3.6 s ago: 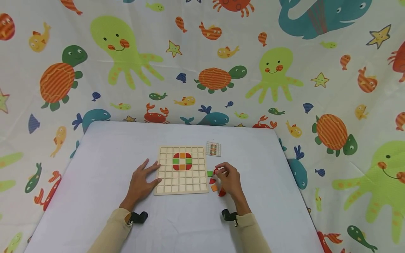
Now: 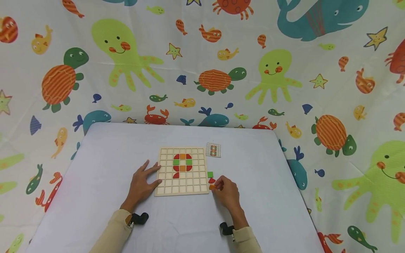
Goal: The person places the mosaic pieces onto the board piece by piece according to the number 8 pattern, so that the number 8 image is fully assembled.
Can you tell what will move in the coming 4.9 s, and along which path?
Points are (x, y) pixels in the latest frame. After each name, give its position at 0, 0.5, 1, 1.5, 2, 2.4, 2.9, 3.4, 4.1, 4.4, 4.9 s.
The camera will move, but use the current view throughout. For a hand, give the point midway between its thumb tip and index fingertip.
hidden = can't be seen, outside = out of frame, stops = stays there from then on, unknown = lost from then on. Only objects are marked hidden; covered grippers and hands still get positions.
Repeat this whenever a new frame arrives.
orange square tile: (212, 187) (203, 183) (188, 178) (183, 177) stops
red quarter-circle tile: (228, 184) (228, 184) (228, 184) (228, 184) (228, 184) (228, 184) (228, 184) (227, 184) (212, 177) (201, 175) (191, 173)
right hand: (211, 188) (200, 183) (184, 177) (179, 177) (179, 176) (188, 178) (221, 180) (225, 183) (208, 178) (197, 176) (188, 174)

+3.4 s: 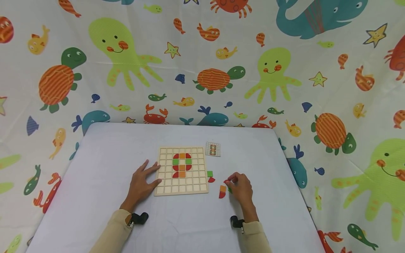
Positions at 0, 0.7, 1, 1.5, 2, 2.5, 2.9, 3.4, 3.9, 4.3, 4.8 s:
red quarter-circle tile: (227, 183) (212, 176) (200, 174) (191, 172) stops
green square tile: (209, 174) (209, 174) (209, 174) (209, 174) (209, 174) (209, 174) (209, 174) (209, 174) (210, 172) (195, 174) (176, 181)
right hand: (225, 182) (207, 178) (196, 175) (187, 173) (184, 174) (201, 173) (208, 178) (207, 175) (207, 173) (192, 175) (173, 181)

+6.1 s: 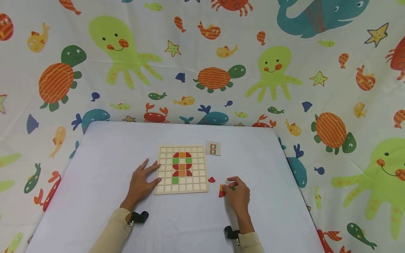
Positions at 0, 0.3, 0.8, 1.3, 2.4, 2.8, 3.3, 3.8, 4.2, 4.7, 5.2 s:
green square tile: (233, 188) (233, 188) (229, 188) (214, 182) (187, 180) stops
red quarter-circle tile: (211, 180) (211, 180) (211, 180) (211, 180) (211, 180) (211, 180) (211, 180) (211, 180) (212, 180) (208, 178) (183, 186)
right hand: (222, 184) (233, 189) (227, 189) (211, 183) (184, 179) (186, 178) (195, 178) (215, 180) (208, 181) (204, 180) (180, 186)

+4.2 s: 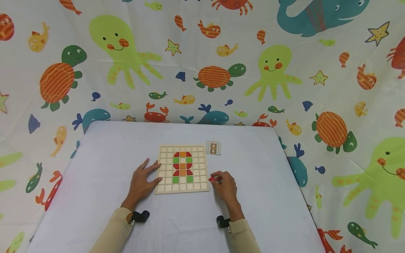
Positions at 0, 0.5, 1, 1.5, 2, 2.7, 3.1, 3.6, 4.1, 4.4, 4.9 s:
red quarter-circle tile: (212, 179) (208, 178) (183, 186) (176, 187) stops
orange square tile: (221, 186) (221, 186) (221, 186) (221, 186) (221, 186) (220, 185) (218, 185) (198, 185) (184, 186) stops
right hand: (209, 180) (204, 179) (181, 186) (172, 186) (180, 185) (218, 185) (216, 185) (195, 185) (181, 186) (180, 186) (203, 186)

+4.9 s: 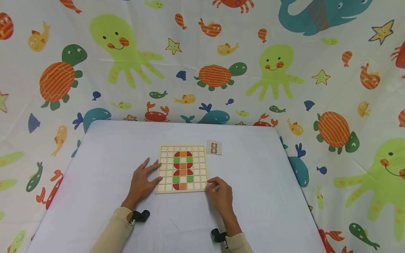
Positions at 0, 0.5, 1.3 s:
red quarter-circle tile: (223, 193) (223, 193) (212, 187)
right hand: (204, 186) (223, 195) (211, 190)

